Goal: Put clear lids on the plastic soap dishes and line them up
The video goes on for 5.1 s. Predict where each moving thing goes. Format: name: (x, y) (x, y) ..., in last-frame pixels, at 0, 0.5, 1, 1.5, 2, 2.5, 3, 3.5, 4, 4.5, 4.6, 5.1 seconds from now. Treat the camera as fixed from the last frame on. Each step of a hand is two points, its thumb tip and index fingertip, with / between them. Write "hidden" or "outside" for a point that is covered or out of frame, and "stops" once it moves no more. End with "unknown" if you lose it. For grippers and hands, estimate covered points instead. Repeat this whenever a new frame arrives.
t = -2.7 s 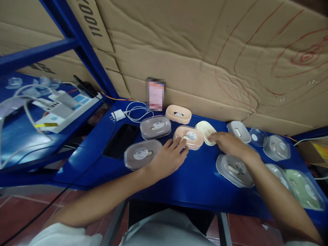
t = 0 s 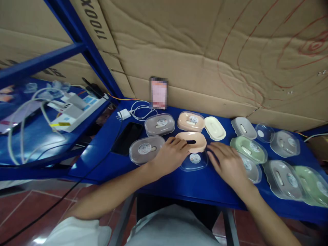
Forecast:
peach slotted soap dish tray: (191, 141) (191, 141) (189, 137) (182, 136) (184, 136) (188, 139) (187, 147) (186, 143) stops
cream soap dish base: (215, 128) (214, 131) (209, 139) (206, 141) (206, 141) (190, 155) hidden hidden hidden hidden hidden hidden
clear plastic lid with sticker: (194, 160) (194, 160) (194, 160) (204, 159) (214, 132) (218, 130) (218, 130) (218, 130) (209, 139) (203, 138) (192, 141) (187, 140)
left hand: (188, 152)/(191, 147) (189, 152)/(192, 146) (188, 147)/(189, 143) (175, 145)/(178, 143) (177, 143)/(181, 141) (181, 148)/(184, 148) (185, 163)/(188, 158) (176, 151)/(182, 150) (173, 152)/(179, 153) (178, 152)/(184, 143) (179, 151)/(187, 140) (178, 150)/(184, 137)
right hand: (208, 154)/(206, 147) (213, 143)/(209, 136) (211, 159)/(200, 150) (210, 179)/(204, 159) (216, 142)/(217, 132) (208, 156)/(201, 152) (195, 163)/(188, 159) (211, 144)/(211, 133) (212, 144)/(210, 137) (207, 146)/(206, 135) (202, 151)/(199, 139) (198, 155)/(185, 146)

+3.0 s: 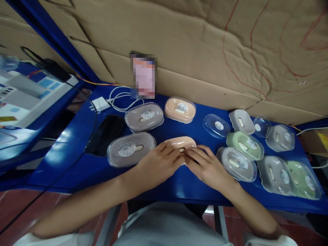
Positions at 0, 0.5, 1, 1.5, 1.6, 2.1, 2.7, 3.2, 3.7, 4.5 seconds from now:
peach slotted soap dish tray: (180, 146) (179, 140) (178, 143) (180, 142) (180, 143) (179, 141) (181, 140) (207, 127) stops
clear plastic lid with sticker: (216, 126) (216, 126) (205, 136) (199, 135) (185, 140) (180, 139) (182, 139) (208, 126) stops
gray soap dish with clear lid: (131, 149) (131, 149) (131, 149) (131, 149) (131, 149) (131, 149) (131, 149) (152, 147) (171, 131) (171, 131)
gray soap dish with clear lid: (237, 164) (237, 164) (237, 164) (237, 164) (237, 164) (237, 164) (237, 164) (237, 168) (208, 159) (193, 161)
gray slotted soap dish tray: (241, 121) (241, 121) (241, 121) (241, 121) (241, 121) (241, 121) (241, 121) (241, 121) (241, 121) (234, 118)
left hand: (177, 164)/(181, 158) (167, 151)/(174, 149) (163, 151)/(171, 152) (169, 151)/(176, 141) (171, 151)/(180, 138) (170, 149)/(176, 135) (166, 149)/(174, 137) (159, 167)/(164, 154) (192, 178)/(203, 169) (184, 171)/(192, 170)
right hand: (188, 163)/(181, 158) (207, 140)/(208, 128) (208, 141)/(206, 133) (203, 145)/(202, 131) (197, 150)/(194, 137) (192, 154)/(178, 146) (192, 153)/(184, 141) (239, 156)/(243, 144) (223, 156)/(217, 143) (232, 126)/(235, 124)

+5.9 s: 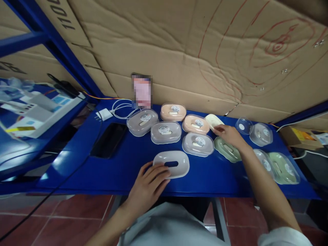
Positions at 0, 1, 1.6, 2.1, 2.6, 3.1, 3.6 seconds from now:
gray slotted soap dish tray: (171, 164) (173, 161) (178, 163) (170, 158) (178, 161) stops
cream soap dish base: (214, 123) (180, 176) hidden hidden hidden hidden hidden
clear plastic lid with sticker: (244, 126) (244, 126) (244, 126) (244, 126) (243, 123) (180, 159) (177, 160)
left hand: (165, 177)/(170, 175) (168, 177)/(172, 173) (171, 177)/(176, 173) (161, 171)/(165, 167) (168, 174)/(173, 171) (167, 174)/(171, 158) (167, 173)/(169, 163)
right hand: (214, 129)/(213, 130) (190, 179)/(187, 171) (204, 176)/(200, 166) (246, 155)/(248, 147) (238, 125)/(239, 127) (201, 165)/(197, 154) (181, 176)/(181, 158)

